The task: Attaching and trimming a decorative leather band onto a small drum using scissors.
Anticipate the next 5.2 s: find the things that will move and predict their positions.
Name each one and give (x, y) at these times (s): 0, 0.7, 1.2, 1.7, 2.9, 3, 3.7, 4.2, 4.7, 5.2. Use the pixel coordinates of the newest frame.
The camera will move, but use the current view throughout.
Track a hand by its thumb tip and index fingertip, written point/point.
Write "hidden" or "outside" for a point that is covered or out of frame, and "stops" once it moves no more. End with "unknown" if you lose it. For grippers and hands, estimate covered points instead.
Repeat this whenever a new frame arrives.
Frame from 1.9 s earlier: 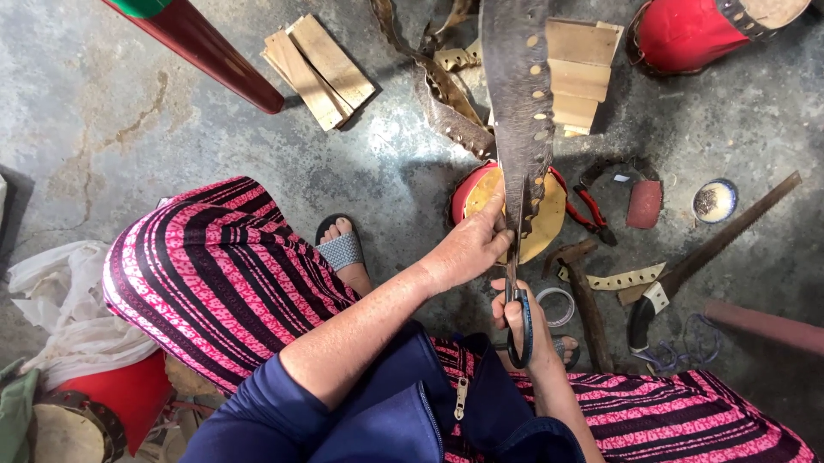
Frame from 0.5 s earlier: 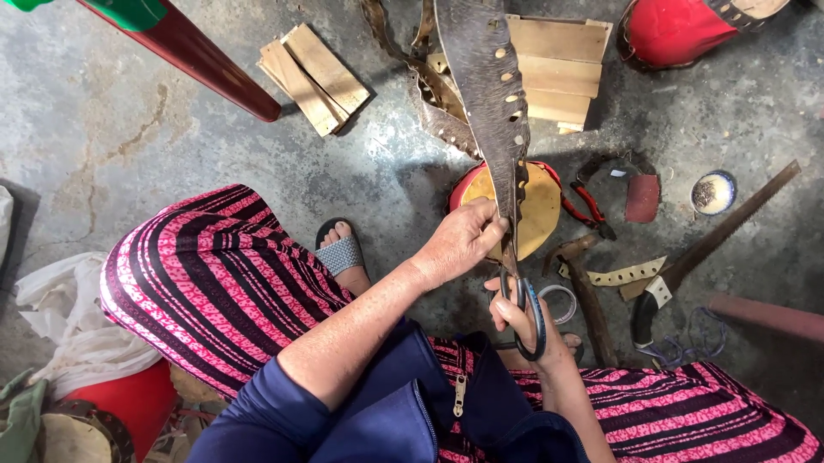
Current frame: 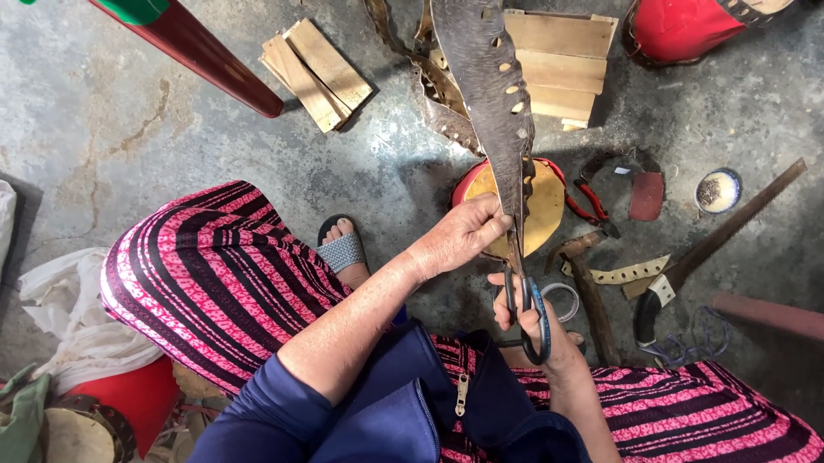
large scissors with blue-black handles: (518, 268) (518, 261) (521, 260) (508, 253) (492, 221) (488, 219) (465, 239) (471, 242) (578, 261) (522, 298)
wide gray-brown perforated leather strip: (491, 93) (487, 87) (480, 85) (460, 85) (408, 151) (403, 145) (395, 135) (400, 127) (442, 86) (451, 88)
left hand: (509, 219)/(498, 233) (506, 224)/(499, 231) (505, 224)/(500, 231) (497, 185)/(502, 199) (455, 183)/(479, 183) (452, 182)/(477, 183) (440, 174)/(460, 187) (453, 178)/(474, 193) (479, 187)/(490, 186) (473, 175)/(479, 197)
right hand: (528, 315)/(490, 279) (537, 315)/(493, 274) (545, 311)/(494, 274) (502, 308)/(499, 274) (479, 291)/(525, 247) (478, 290)/(521, 250) (473, 284)/(481, 250) (469, 288)/(485, 248) (525, 327)/(535, 292) (555, 371)/(507, 324)

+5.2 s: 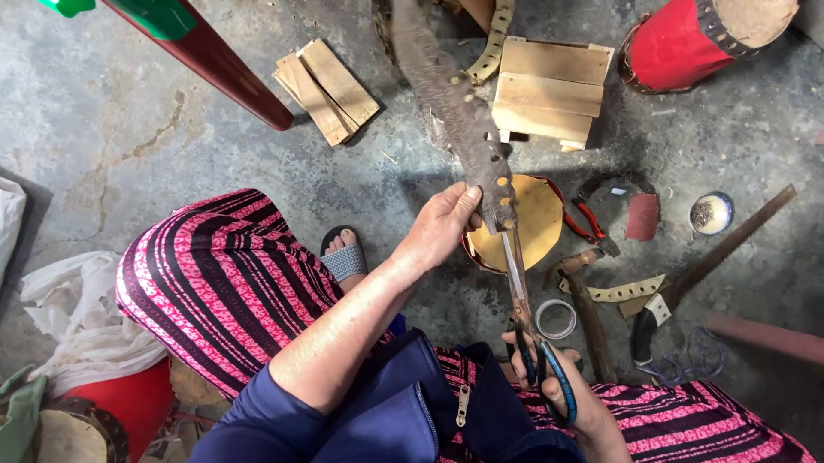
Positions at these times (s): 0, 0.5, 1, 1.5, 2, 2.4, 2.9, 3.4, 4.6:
large scissors with blue-black handles: (521, 311) (510, 292) (511, 287) (508, 284) (508, 291) (511, 290) (511, 289) (510, 289) (504, 273)
wide gray-brown perforated leather strip: (457, 109) (447, 117) (461, 119) (475, 118) (463, 121) (470, 118) (476, 119) (476, 120) (459, 107)
left hand: (476, 191)/(481, 213) (477, 196)/(487, 211) (488, 211)/(495, 230) (495, 218)/(502, 235) (488, 208)/(501, 221) (492, 214)/(499, 234) (497, 215)/(495, 242) (504, 225)/(494, 249) (493, 224)/(490, 246)
right hand: (553, 383)/(506, 337) (541, 357)/(486, 315) (548, 346)/(490, 308) (523, 335)/(479, 302) (530, 357)/(482, 313) (506, 343)/(486, 311) (502, 330)/(493, 322) (505, 321)/(491, 316) (490, 301)/(488, 302)

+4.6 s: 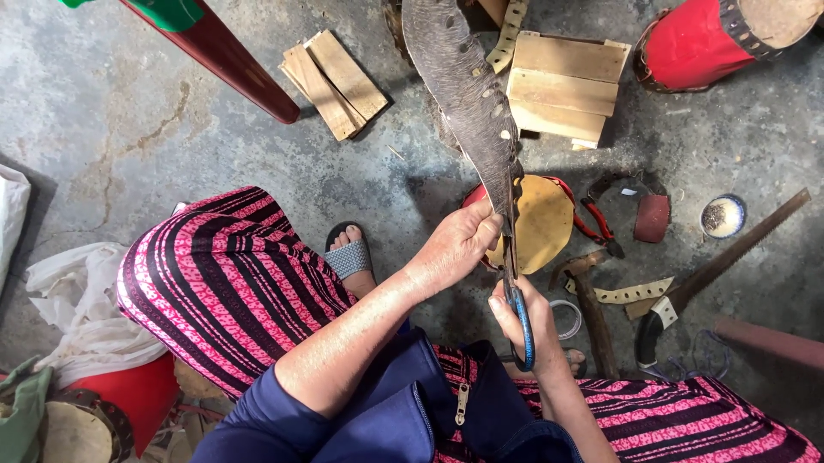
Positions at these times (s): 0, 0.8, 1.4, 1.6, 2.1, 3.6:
wide gray-brown perforated leather strip: (470, 100) (476, 78) (459, 81) (451, 80) (456, 84) (482, 91)
left hand: (501, 221)/(498, 243) (489, 194)/(490, 183) (468, 179)/(476, 150) (467, 176)/(475, 146) (472, 186)/(468, 141) (492, 234)/(498, 163)
right hand: (495, 298)/(493, 299) (518, 311)/(493, 302) (522, 338)/(479, 300) (534, 336)/(483, 304) (501, 324)/(493, 309) (505, 318)/(503, 320)

